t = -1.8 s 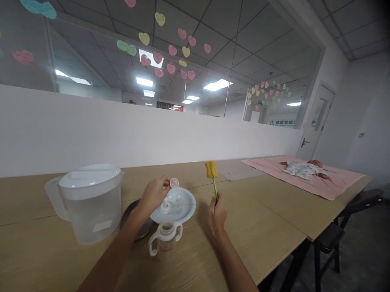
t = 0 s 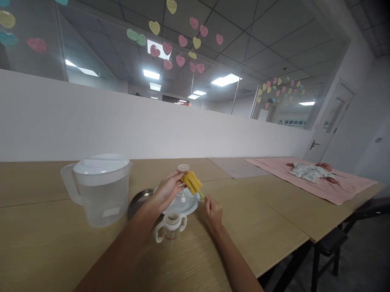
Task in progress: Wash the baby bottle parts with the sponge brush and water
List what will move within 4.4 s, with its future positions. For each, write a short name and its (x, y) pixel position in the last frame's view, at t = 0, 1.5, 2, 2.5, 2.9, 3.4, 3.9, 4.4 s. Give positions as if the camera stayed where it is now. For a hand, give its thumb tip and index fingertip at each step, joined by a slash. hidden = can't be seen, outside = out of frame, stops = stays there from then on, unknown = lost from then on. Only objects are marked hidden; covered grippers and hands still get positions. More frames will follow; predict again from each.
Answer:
bottle straw with weighted ball: (183, 178) hidden (138, 212) (136, 215) (135, 217) (138, 201) stops
yellow sponge brush with green handle: (199, 191) (198, 199) stops

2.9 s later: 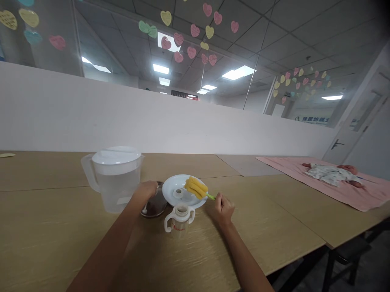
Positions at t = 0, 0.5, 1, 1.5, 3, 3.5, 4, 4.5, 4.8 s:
bottle straw with weighted ball: (146, 206) (150, 191) stops
clear dome bottle cap: hidden hidden hidden (186, 183) (194, 183) (195, 183) (195, 183) (196, 184) (194, 188)
left hand: (152, 195)/(155, 196) (183, 188)/(185, 189) (191, 195)/(189, 201) (192, 188)/(194, 188) (198, 187)/(206, 169) (195, 189)/(198, 177) (198, 187)/(197, 179) (199, 190)/(199, 178) (191, 196)/(203, 185)

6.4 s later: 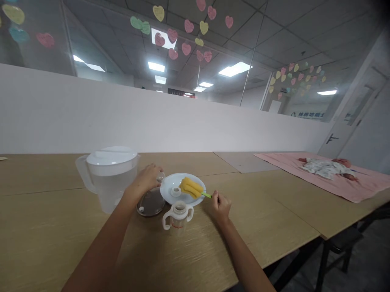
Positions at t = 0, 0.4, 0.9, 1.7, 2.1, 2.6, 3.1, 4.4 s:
yellow sponge brush with green handle: (201, 193) (206, 189) (216, 175) (211, 174) (211, 174) (207, 178) (208, 182) (197, 182)
clear dome bottle cap: (160, 178) (153, 183) (157, 190) (157, 190) (157, 190) (157, 190) hidden hidden
left hand: (158, 184)/(162, 173) (150, 185)/(154, 175) unknown
right hand: (216, 193)/(214, 203) (218, 191)/(216, 202) (221, 186)/(218, 192) (219, 185)/(215, 191) (219, 186)/(215, 192) (218, 187)/(214, 193) (219, 188)/(213, 195) (208, 194)/(207, 193)

